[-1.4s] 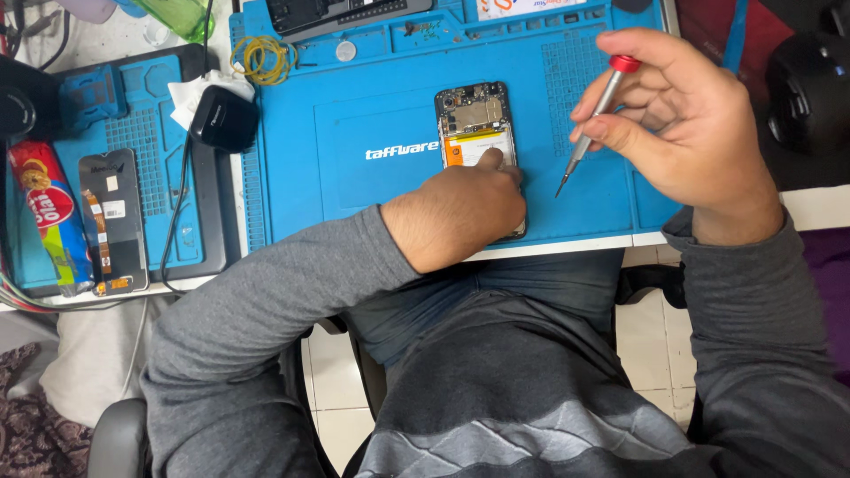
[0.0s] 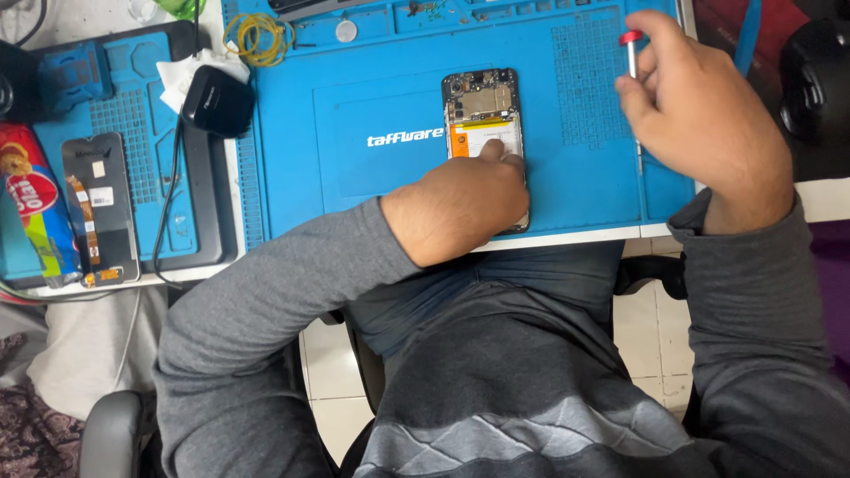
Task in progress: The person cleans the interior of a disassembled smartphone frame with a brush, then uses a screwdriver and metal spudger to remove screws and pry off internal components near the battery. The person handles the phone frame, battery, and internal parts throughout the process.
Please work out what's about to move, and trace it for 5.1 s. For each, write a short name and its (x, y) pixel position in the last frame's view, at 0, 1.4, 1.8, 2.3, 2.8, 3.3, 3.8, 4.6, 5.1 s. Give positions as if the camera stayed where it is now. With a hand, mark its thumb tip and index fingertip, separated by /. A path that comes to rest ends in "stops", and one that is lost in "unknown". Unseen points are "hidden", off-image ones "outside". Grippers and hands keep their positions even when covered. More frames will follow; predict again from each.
silver screwdriver with red cap: (635, 96) (601, 104) (613, 98) (662, 102) (524, 158) (503, 166) (499, 164) (492, 163) (479, 193)
long metal tweezers: hidden (640, 96) (433, 164) hidden hidden hidden hidden hidden hidden
left hand: (484, 211)/(499, 201) (454, 193)/(454, 146) (424, 188)/(437, 153) (412, 229)/(444, 200) (428, 230)/(456, 198) stops
right hand: (622, 82)/(632, 21) (593, 70)/(618, 45) (562, 119)/(598, 66) (669, 83)/(672, 82) (534, 169)/(569, 110) (512, 186)/(527, 139) (512, 179)/(524, 132) (512, 178)/(526, 134) (488, 211)/(493, 176)

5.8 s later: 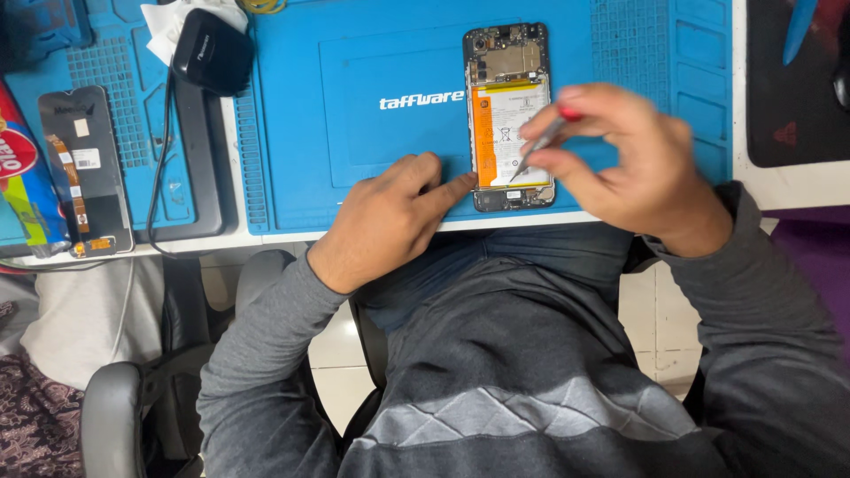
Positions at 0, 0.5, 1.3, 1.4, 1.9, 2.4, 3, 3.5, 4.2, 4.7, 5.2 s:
opened smartphone frame with battery: (510, 117) (510, 117) (510, 117) (510, 117) (510, 117) (510, 117) (510, 117) (500, 99) (484, 65) (470, 76) (475, 86)
silver screwdriver with red cap: (542, 142) (707, 59) stops
long metal tweezers: hidden hidden (396, 23) (417, 36) (511, 104) (593, 163) (578, 143) (558, 138) (580, 155) (736, 80) (732, 142)
small black speaker module: (514, 198) (514, 198) (514, 198) (514, 198) (514, 198) (514, 198) (514, 198) (513, 178) (507, 162) (510, 173) (513, 175)
left hand: (442, 206)/(473, 177) (408, 76)/(429, 49) (385, 42)/(394, 12) (401, 70)/(408, 38) (547, 147)/(537, 110) outside (445, 165)/(456, 125) (472, 152)/(444, 80) (479, 125)/(429, 47) (483, 151)/(411, 54) (483, 164)/(412, 55)
right hand: (534, 153)/(563, 87) (701, 38)/(717, 16) (679, 41)/(708, 36) (667, 44)/(696, 30) (550, 131)/(540, 115) (553, 130)/(588, 123) (583, 128)/(573, 95) (536, 144)/(533, 85) (542, 141)/(546, 77) (659, 99)/(612, 113) (622, 155)/(609, 130)

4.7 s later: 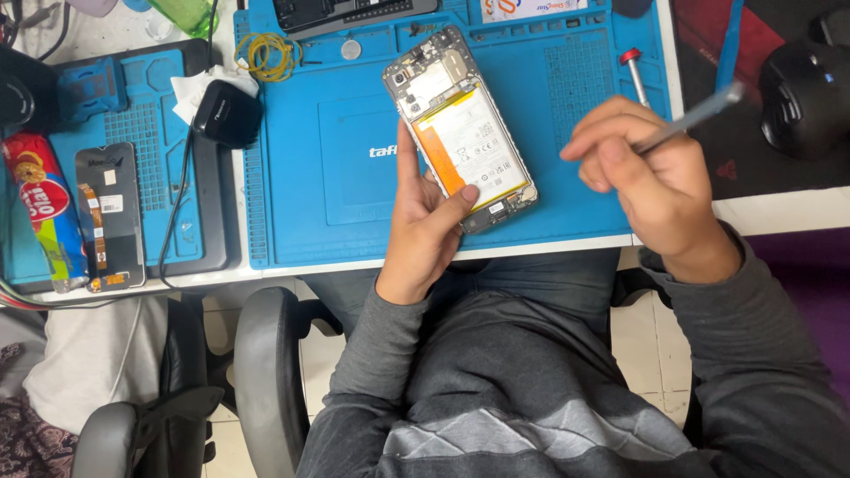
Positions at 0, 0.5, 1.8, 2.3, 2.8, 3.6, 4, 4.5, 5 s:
long metal tweezers: (671, 129) (674, 178) (663, 275) (614, 299) (666, 257) (661, 179) (665, 184) (661, 186) (655, 176)
small black speaker module: (498, 211) (499, 212) (519, 205) (515, 207) (513, 214) (511, 221) (511, 221) (508, 220) (499, 216)
left hand: (473, 192)/(410, 114) (472, 203)/(411, 114) (481, 202)/(409, 99) (475, 201)/(429, 103) (484, 204)/(426, 101) (488, 213)/(417, 104) (490, 210)/(420, 97) (487, 206)/(415, 98) (478, 203)/(411, 98)
right hand: (610, 144)/(576, 157) (585, 190)/(575, 171) (571, 244)/(600, 232) (541, 252)/(569, 257) (574, 239)/(608, 221) (615, 194)/(635, 163) (610, 194)/(632, 168) (597, 202)/(621, 178) (590, 199)/(612, 173)

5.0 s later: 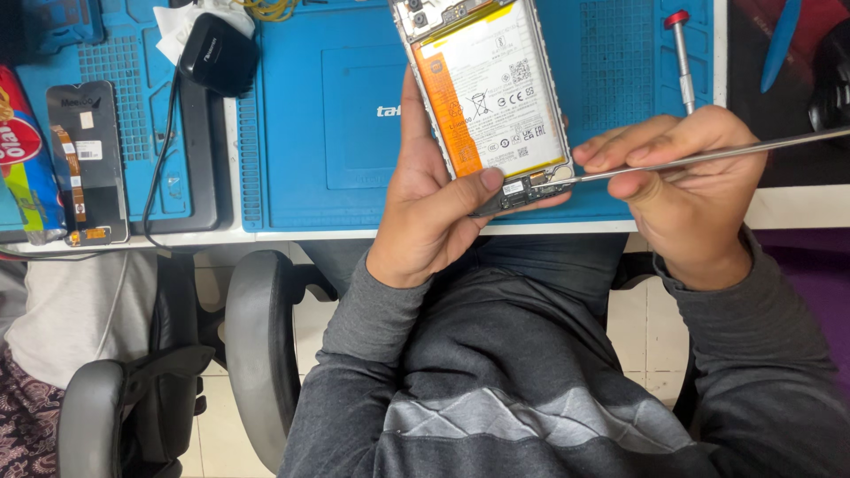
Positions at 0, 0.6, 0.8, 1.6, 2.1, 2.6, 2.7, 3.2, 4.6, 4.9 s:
opened smartphone frame with battery: (483, 86) (477, 75) (482, 73) (514, 82) (511, 96) (510, 93) (514, 95) (528, 102) (510, 95) (489, 89)
long metal tweezers: (697, 158) (674, 137) (679, 135) (561, 228) (578, 230) (557, 233) (558, 225) (576, 213) (662, 241) (662, 238)
small black speaker module: (519, 193) (511, 178) (513, 176) (517, 189) (525, 191) (523, 188) (526, 189) (533, 202) (591, 177) (592, 177)
left hand: (497, 176)/(426, 48) (489, 169)/(425, 41) (492, 168)/(437, 38) (499, 160)/(480, 60) (481, 129)/(481, 61) (486, 131)/(483, 64) (486, 133)/(482, 64) (506, 155)/(494, 79) (477, 134)/(474, 82) (462, 134)/(448, 81)
right hand: (620, 180)/(647, 151) (612, 159)/(631, 150) (614, 150)/(633, 142) (536, 199)/(537, 170) (543, 199)/(549, 174) (535, 192)/(543, 173) (537, 189)/(545, 171) (542, 220)/(547, 187) (613, 198)/(623, 188) (614, 193)/(628, 181)

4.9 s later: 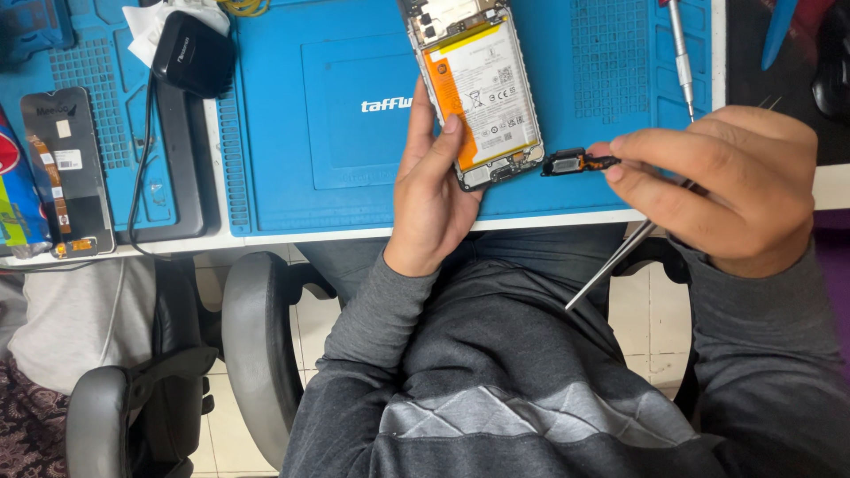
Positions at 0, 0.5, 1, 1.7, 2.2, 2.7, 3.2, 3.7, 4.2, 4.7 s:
opened smartphone frame with battery: (473, 77) (367, 85) (410, 91) (523, 5) outside outside (545, 8) (508, 42) (442, 24) (458, 16)
long metal tweezers: (653, 223) hidden hidden (721, 47) (726, 30) outside outside outside (607, 175) (572, 190)
small black speaker module: (579, 163) (561, 30) hidden hidden hidden outside outside hidden hidden hidden
left hand: (447, 125)/(432, 70) (381, 131)/(336, 78) (400, 146)/(369, 80) (495, 146)/outside (512, 109)/outside (495, 113)/outside (500, 135)/outside (495, 98)/outside (441, 105)/outside (466, 104)/outside
right hand: (603, 179)/(617, 166) (575, 42)/(589, 23) unknown

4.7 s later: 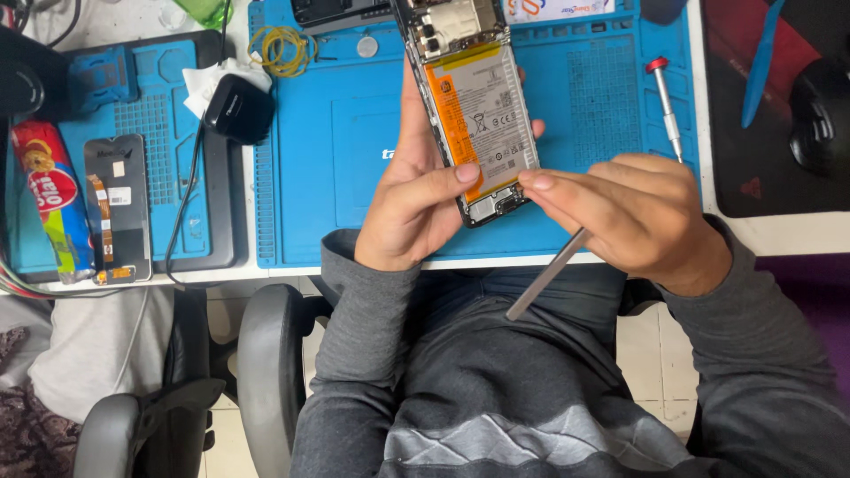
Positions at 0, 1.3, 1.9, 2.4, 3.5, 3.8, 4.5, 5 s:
opened smartphone frame with battery: (467, 101) (476, 107) (487, 108) (492, 115) (481, 116) (470, 115) (449, 108) (435, 110)
long metal tweezers: (568, 250) (557, 253) (573, 250) (583, 236) (645, 158) (645, 162) (729, 280) (641, 467)
left hand: (474, 175)/(424, 47) (488, 173)/(433, 50) (490, 175)/(447, 54) (520, 206)/(465, 72) (509, 191)/(449, 83) (504, 189)/(431, 84) (486, 185)/(434, 70) (479, 170)/(420, 71)
right hand: (540, 198)/(539, 168) (539, 207)/(521, 190) (531, 212)/(543, 181) (529, 204)/(547, 170) (601, 184)/(634, 145) (600, 183)/(630, 146) (652, 316)/(624, 298) outside

